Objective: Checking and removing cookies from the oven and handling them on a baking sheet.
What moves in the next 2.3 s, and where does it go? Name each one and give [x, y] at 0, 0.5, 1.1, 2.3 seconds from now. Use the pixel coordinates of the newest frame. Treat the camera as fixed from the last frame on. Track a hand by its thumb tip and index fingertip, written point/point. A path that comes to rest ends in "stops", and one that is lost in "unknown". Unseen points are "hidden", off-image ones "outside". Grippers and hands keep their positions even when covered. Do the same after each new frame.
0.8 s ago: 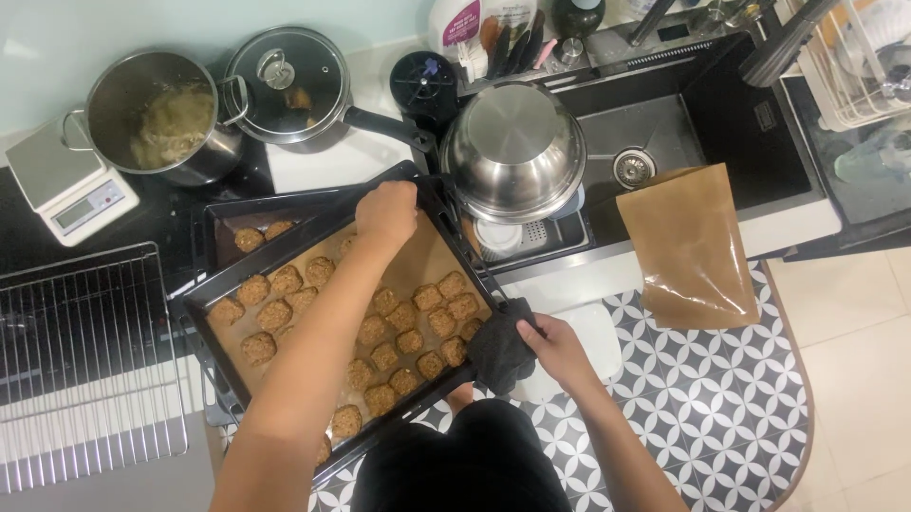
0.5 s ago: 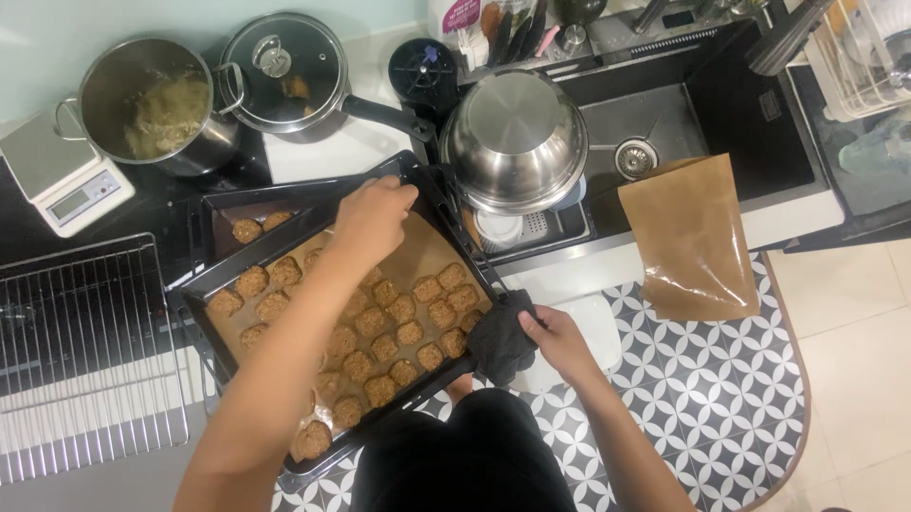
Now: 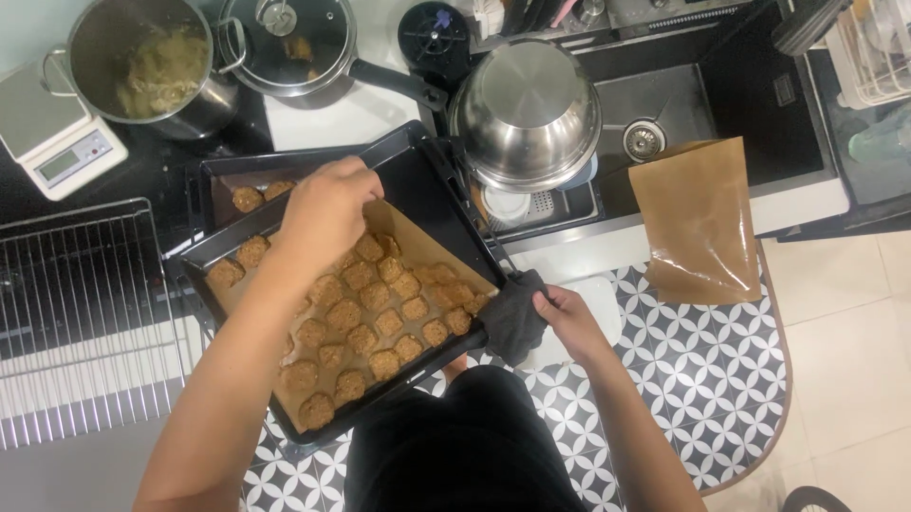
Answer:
brown parchment sheet with cookies: [349, 307] [331, 300] [311, 301] [312, 318]
black cloth: [514, 317] [543, 301] [552, 264] [552, 264]
left hand: [362, 201]/[373, 196] [334, 174]/[340, 171] [322, 172]/[336, 173] [292, 244]/[302, 232]
right hand: [534, 295]/[522, 300] [562, 281]/[563, 286] [398, 264]/[396, 209] [381, 229]/[365, 216]

